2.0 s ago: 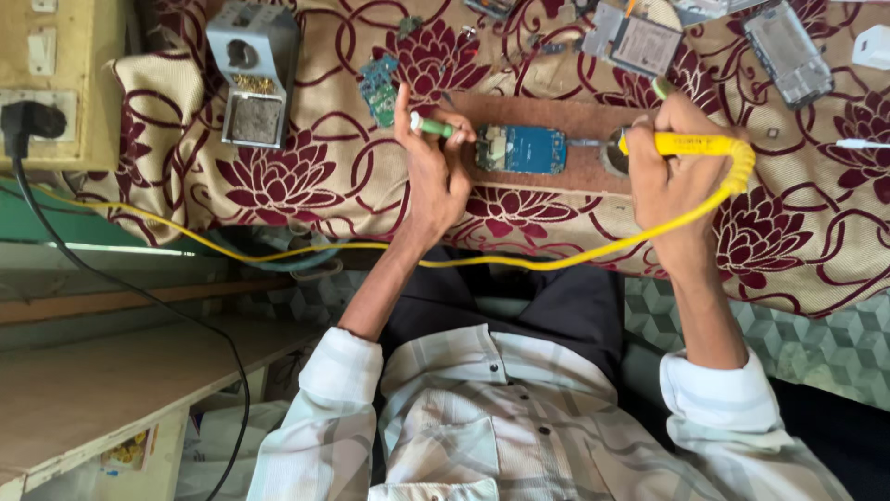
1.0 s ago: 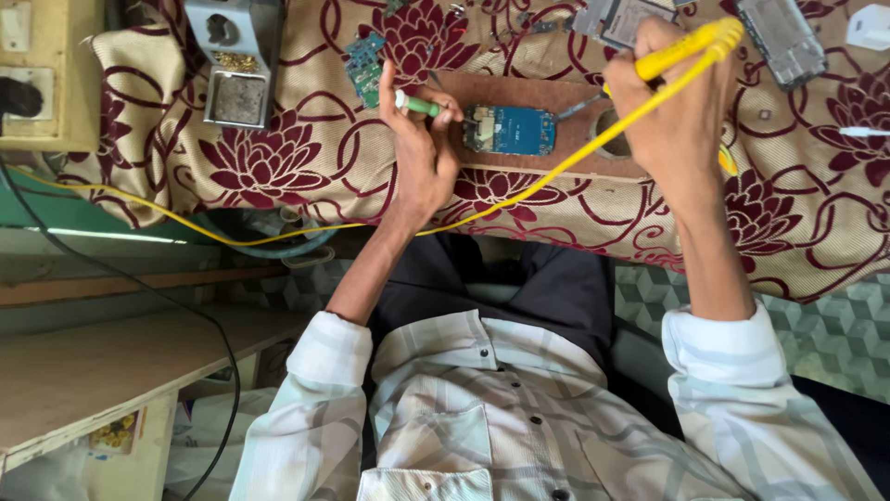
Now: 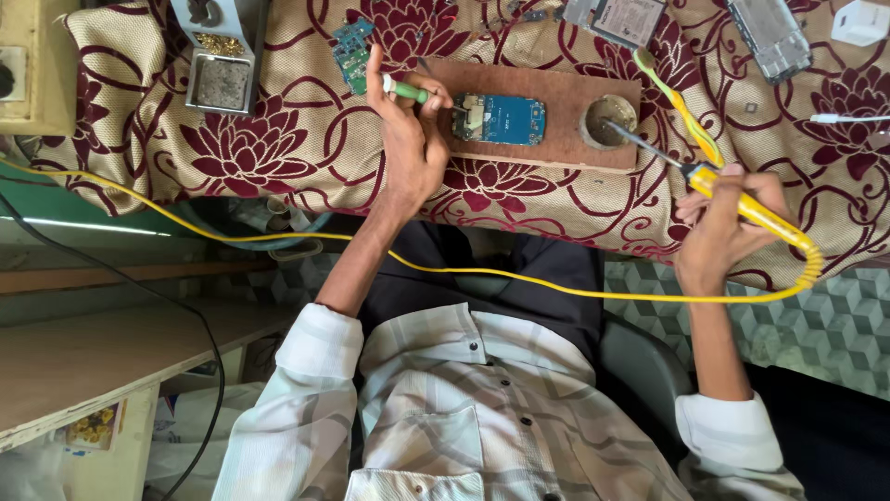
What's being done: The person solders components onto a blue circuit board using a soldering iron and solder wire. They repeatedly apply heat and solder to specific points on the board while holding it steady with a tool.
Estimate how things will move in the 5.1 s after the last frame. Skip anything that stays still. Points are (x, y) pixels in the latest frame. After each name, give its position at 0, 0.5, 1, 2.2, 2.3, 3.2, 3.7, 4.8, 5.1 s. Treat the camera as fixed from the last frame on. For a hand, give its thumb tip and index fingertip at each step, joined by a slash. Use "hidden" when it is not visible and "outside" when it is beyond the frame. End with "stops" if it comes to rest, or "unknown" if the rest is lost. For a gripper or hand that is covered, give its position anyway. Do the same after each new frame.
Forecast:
yellow soldering iron: (712, 185) (732, 186) (642, 177) (652, 180) (654, 175) (657, 177) (653, 179) (664, 133) (659, 127)
left hand: (423, 110)/(375, 54) (426, 115)/(382, 56) (427, 109)/(379, 57) (422, 113)/(394, 62) (420, 119)/(397, 70) (422, 112)/(378, 55) (420, 127)/(382, 60) (421, 105)/(373, 54) (421, 110)/(374, 54)
right hand: (732, 171)/(724, 185) (746, 171)/(746, 186) (666, 163)/(652, 166) (674, 172)/(667, 178) (675, 171)/(666, 179) (675, 171)/(667, 180) (669, 171)/(666, 181) (667, 110)/(674, 136) (670, 99)/(671, 126)

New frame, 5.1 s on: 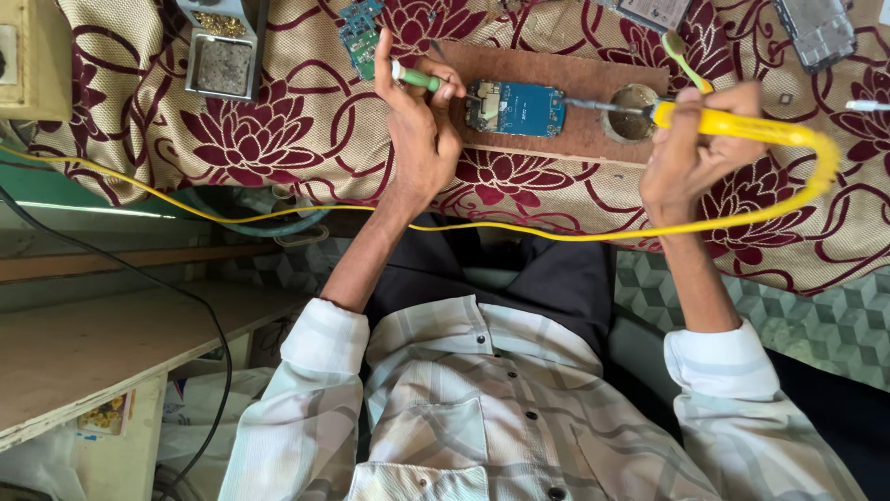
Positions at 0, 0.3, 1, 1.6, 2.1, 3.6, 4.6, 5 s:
yellow soldering iron: (681, 118) (706, 154) (730, 174) (644, 176) (651, 188) (653, 166) (644, 180) (636, 145)
blue circuit board: (516, 109) (516, 109) (516, 109) (516, 109) (491, 104) stops
left hand: (431, 98)/(383, 38) (433, 94)/(385, 44) (427, 95)/(406, 59) (433, 99)/(394, 45) (418, 88)/(375, 54) (424, 85)/(372, 42) (427, 95)/(383, 45) (426, 99)/(384, 46)
right hand: (695, 89)/(694, 118) (741, 146)/(730, 159) (753, 159)/(750, 176) (651, 188)/(662, 172) (676, 196)/(670, 175) (690, 162)/(671, 166) (661, 163)/(663, 175) (638, 127)/(648, 152)

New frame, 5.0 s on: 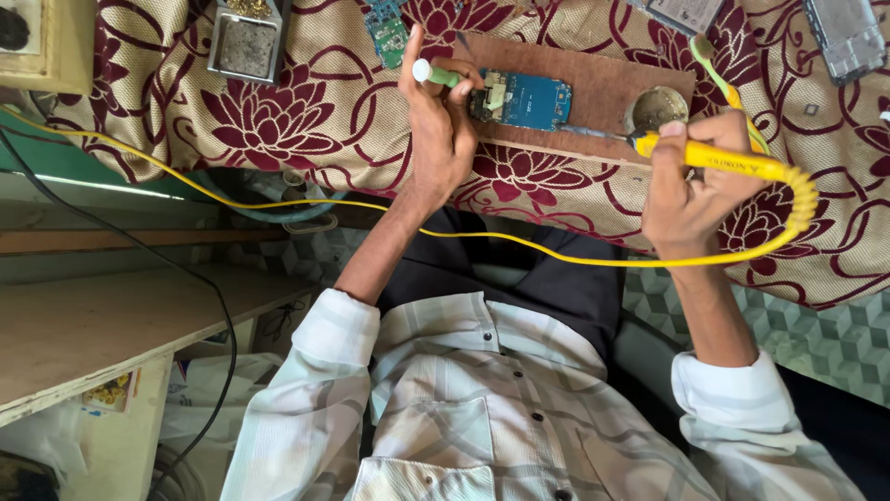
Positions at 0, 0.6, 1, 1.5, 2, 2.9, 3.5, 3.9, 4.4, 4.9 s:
yellow soldering iron: (667, 149) (660, 113) (670, 109) (679, 105) (670, 111) (661, 174) (761, 186) (756, 184) (669, 182) (677, 183)
left hand: (453, 92)/(418, 36) (440, 84)/(404, 49) (449, 89)/(424, 39) (436, 83)/(413, 39) (445, 91)/(419, 26) (453, 110)/(431, 36) (448, 100)/(419, 34) (448, 103)/(421, 38) (457, 96)/(431, 43) (451, 91)/(418, 43)
right hand: (671, 131)/(679, 157) (649, 93)/(667, 131) (651, 86)/(668, 123) (662, 81)/(678, 123) (657, 88)/(672, 127) (667, 156)/(674, 177) (797, 177)/(786, 188) (788, 168)/(773, 190) (703, 183)/(688, 173) (710, 178)/(688, 176)

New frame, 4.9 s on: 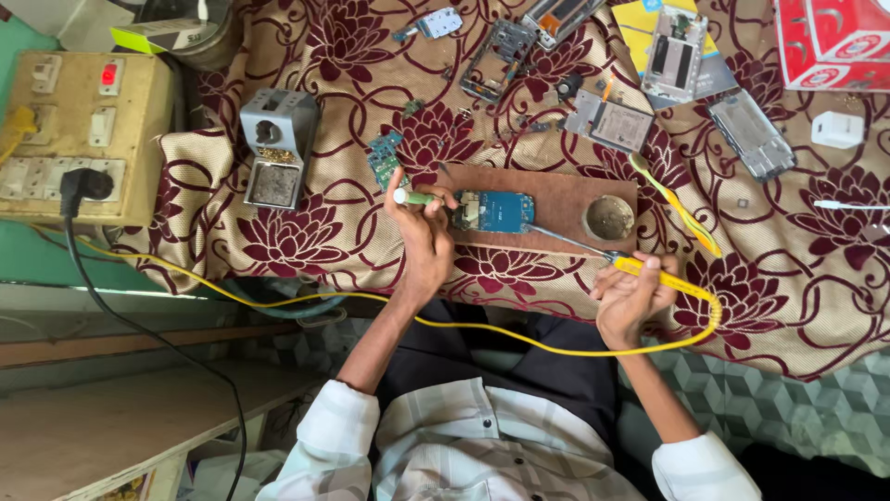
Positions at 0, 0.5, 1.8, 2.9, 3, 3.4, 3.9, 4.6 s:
yellow soldering iron: (631, 267) (635, 269) (629, 271) (627, 270) (627, 267) (625, 272) (614, 293) (602, 269)
right hand: (656, 263)/(640, 261) (664, 268)/(646, 267) (650, 261)/(642, 274) (650, 262)/(638, 265) (651, 264)/(638, 266) (648, 265)/(637, 265) (620, 290)/(628, 285) (599, 256)/(611, 274)

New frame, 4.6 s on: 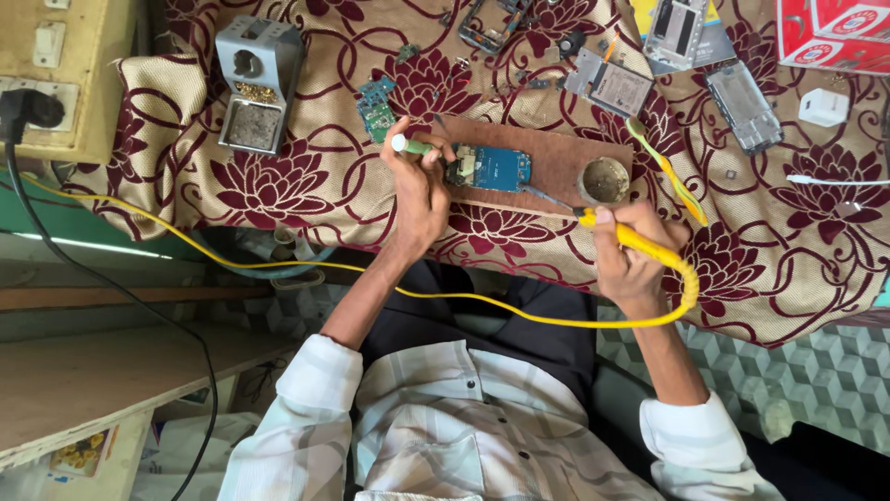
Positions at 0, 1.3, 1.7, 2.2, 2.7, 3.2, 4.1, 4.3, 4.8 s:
yellow soldering iron: (606, 225) (605, 206) (604, 200) (605, 199) (609, 209) (649, 239) (658, 249) (696, 236) (687, 234)
left hand: (428, 157)/(407, 119) (413, 144)/(387, 115) (422, 146)/(404, 111) stops
right hand: (604, 212)/(614, 231) (600, 185)/(612, 208) (600, 185)/(611, 209) (599, 183)/(609, 207) (606, 188)/(613, 209) (670, 239)/(657, 241) (685, 245)/(676, 245) (723, 238)/(707, 239) (709, 223)/(699, 233)

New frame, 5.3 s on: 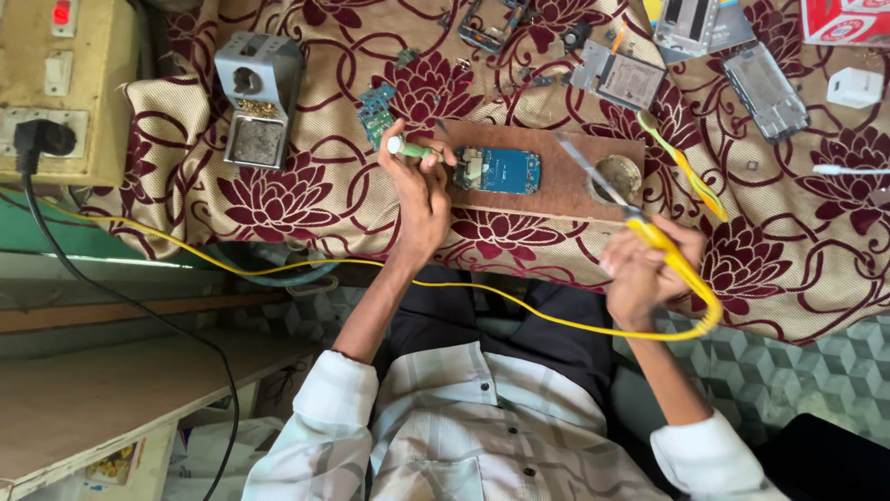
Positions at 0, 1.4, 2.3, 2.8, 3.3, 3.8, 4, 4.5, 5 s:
yellow soldering iron: (647, 231) (651, 232) (644, 233) (642, 231) (643, 231) (640, 223) (642, 225) (634, 216) (637, 214)
green-handled screwdriver: (421, 152) (426, 154) (443, 142) (420, 151) (413, 147) (421, 157) (413, 161) (436, 173) (441, 166)
left hand: (428, 168)/(404, 124) (428, 157)/(409, 131) (449, 145)/(461, 133) (415, 147)/(428, 129) (408, 146)/(420, 129) (418, 155)/(433, 150) (405, 157)/(421, 150) (429, 170)/(443, 166) (435, 164)/(450, 158)
right hand: (654, 251)/(659, 231) (680, 225)/(661, 229) (671, 223)/(656, 230) (666, 221)/(653, 230) (679, 228)/(656, 223) (658, 226)/(645, 214) (666, 222)/(649, 216) (652, 222)/(642, 204) (669, 223)/(644, 206)

